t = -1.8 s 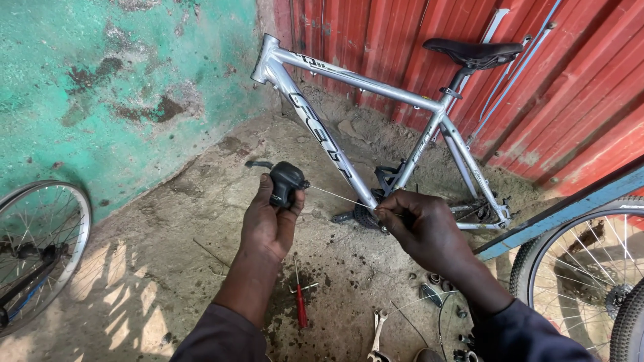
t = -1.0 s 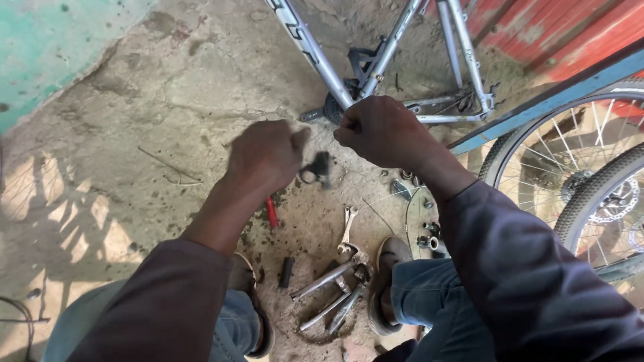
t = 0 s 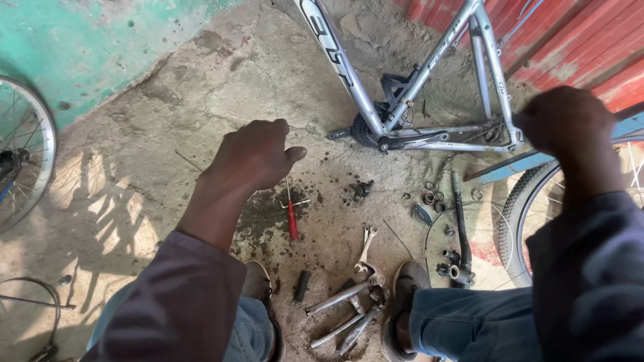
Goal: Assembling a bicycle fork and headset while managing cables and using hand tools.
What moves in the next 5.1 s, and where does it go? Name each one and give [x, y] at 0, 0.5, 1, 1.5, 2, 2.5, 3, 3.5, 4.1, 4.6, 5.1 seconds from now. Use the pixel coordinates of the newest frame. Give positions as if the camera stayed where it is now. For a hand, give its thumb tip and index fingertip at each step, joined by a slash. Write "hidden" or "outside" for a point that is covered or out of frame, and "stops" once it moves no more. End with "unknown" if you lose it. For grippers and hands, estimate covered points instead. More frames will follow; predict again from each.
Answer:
black gear shifter with cable: [360, 190] [375, 174] [390, 157] stops
red-handled screwdriver: [292, 213] [292, 213] [283, 200] [266, 197] [215, 276] [217, 261] stops
small silver hex key: [297, 203] [297, 203] [282, 177] hidden hidden hidden hidden hidden hidden hidden hidden
left hand: [302, 151]/[279, 147] [276, 160]/[271, 149] [283, 217]/[277, 222] [270, 216]/[271, 217] [227, 290]/[214, 291] [260, 193]/[265, 193] [251, 203]/[257, 203] [254, 206]/[262, 207] [260, 211]/[267, 211] [264, 212]/[269, 212] [281, 197]/[285, 199]
right hand: [519, 116]/[542, 127] [386, 164]/[387, 155] [299, 192]/[299, 186] [333, 191]/[330, 188] [423, 233]/[423, 226] [304, 181]/[306, 167] [278, 181]/[276, 178] [292, 185]/[290, 183] [327, 161]/[325, 165] [346, 161]/[345, 163] [340, 167]/[339, 167]

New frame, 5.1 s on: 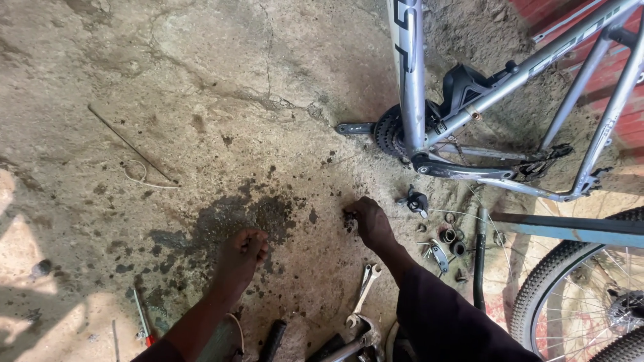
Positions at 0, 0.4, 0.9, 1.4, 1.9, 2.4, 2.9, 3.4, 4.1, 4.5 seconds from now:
black handlebar grip: [273, 341] [273, 341] [273, 341] [273, 341] [295, 315] [519, 242] [453, 316] [474, 309] stops
left hand: [262, 238]/[267, 239] [258, 240]/[266, 243] [257, 245]/[266, 249] [275, 299]/[279, 295] [289, 313]/[281, 316] [388, 285]/[382, 261] outside [461, 335]/[451, 318] outside/[552, 346] outside
right hand: [354, 207]/[351, 206] [343, 220]/[341, 215] [340, 218]/[339, 215] [314, 344]/[310, 340] [298, 343]/[308, 325] [539, 286]/[536, 280] [471, 334]/[465, 345] outside [601, 360]/[600, 335] outside

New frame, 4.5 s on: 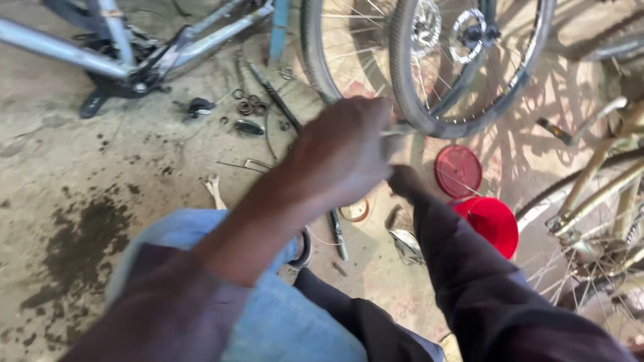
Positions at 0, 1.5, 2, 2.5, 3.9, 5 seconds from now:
dirty rag: [404, 239] [448, 276] [431, 255] [466, 244] hidden hidden
round tan lid: [354, 209] [354, 209] [354, 209] [354, 209] outside outside
bunch of small steel ball bearings: hidden [368, 211] [368, 211] [368, 211] hidden [124, 163]
left hand: [391, 143]/[380, 139] [433, 211]/[427, 239] [416, 196]/[400, 196] [385, 168]/[366, 160] outside outside
right hand: [378, 173]/[379, 171] [440, 244]/[445, 243] [404, 253]/[410, 247] [356, 230]/[355, 243] unknown

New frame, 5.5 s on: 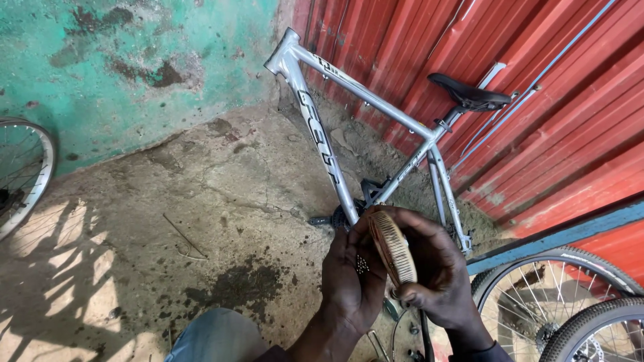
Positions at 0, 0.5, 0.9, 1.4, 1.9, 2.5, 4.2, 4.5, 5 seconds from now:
round tan lid: [392, 251] [393, 244] [381, 243] [410, 246] [395, 240] [368, 275] [374, 288] outside [349, 315]
bunch of small steel ball bearings: [361, 264] [354, 266] [354, 270] [354, 271] [346, 264] hidden [313, 252] [279, 247] [291, 258]
left hand: [343, 231]/[370, 216] [329, 232]/[364, 211] [336, 235]/[365, 219] [331, 236]/[366, 221] [333, 230]/[360, 216] [342, 249]/[361, 253] [328, 219]/[353, 214] [323, 217]/[335, 199] [307, 217]/[334, 204]
right hand: [399, 299]/[398, 216] [390, 289]/[396, 216] [389, 281]/[385, 214] [432, 286]/[418, 217] [419, 264]/[398, 217] [355, 315]/[359, 254] [384, 300]/[391, 285] [334, 360]/[337, 360] [336, 335]/[345, 328]

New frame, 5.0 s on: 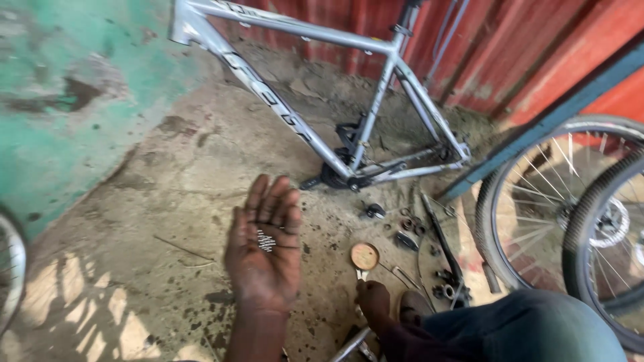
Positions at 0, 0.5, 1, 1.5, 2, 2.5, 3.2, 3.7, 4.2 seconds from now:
bunch of small steel ball bearings: [266, 241] [257, 254] [265, 253] [272, 254] hidden hidden hidden hidden hidden
left hand: [237, 208]/[263, 181] [250, 233]/[247, 186] [218, 224]/[253, 178] [202, 238]/[257, 179] [277, 256]/[296, 192] [289, 227]/[338, 192] [313, 233]/[334, 200] [264, 195]/[267, 217] [248, 204]/[255, 225]
right hand: [354, 281]/[360, 270] [321, 205]/[311, 195] [343, 217]/[309, 194] [376, 223]/[330, 182] [274, 309]/[221, 177] [288, 233]/[297, 174] [296, 243]/[276, 169] outside unknown

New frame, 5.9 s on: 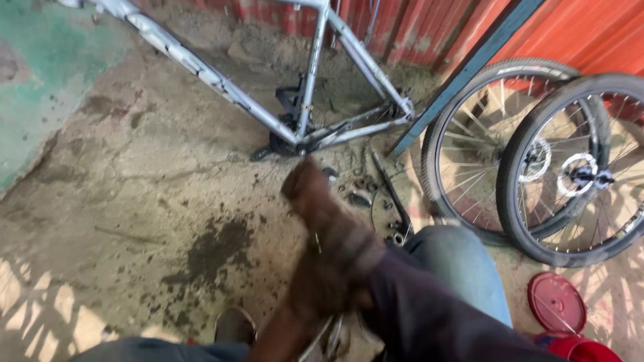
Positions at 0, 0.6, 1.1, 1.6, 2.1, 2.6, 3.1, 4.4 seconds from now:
left hand: [371, 284]/[350, 231] [257, 190]/[273, 191] [258, 232]/[235, 229] [317, 270]/[291, 250] [295, 233]/[284, 225] [261, 214]/[254, 208] [284, 232]/[283, 223] [307, 235]/[305, 230]
right hand: [305, 160]/[306, 166] [316, 179]/[308, 185] [335, 222]/[334, 224] [320, 226]/[319, 219] [316, 225]/[309, 208] [321, 164]/[317, 160] [335, 222]/[336, 218] [336, 220]/[334, 216]

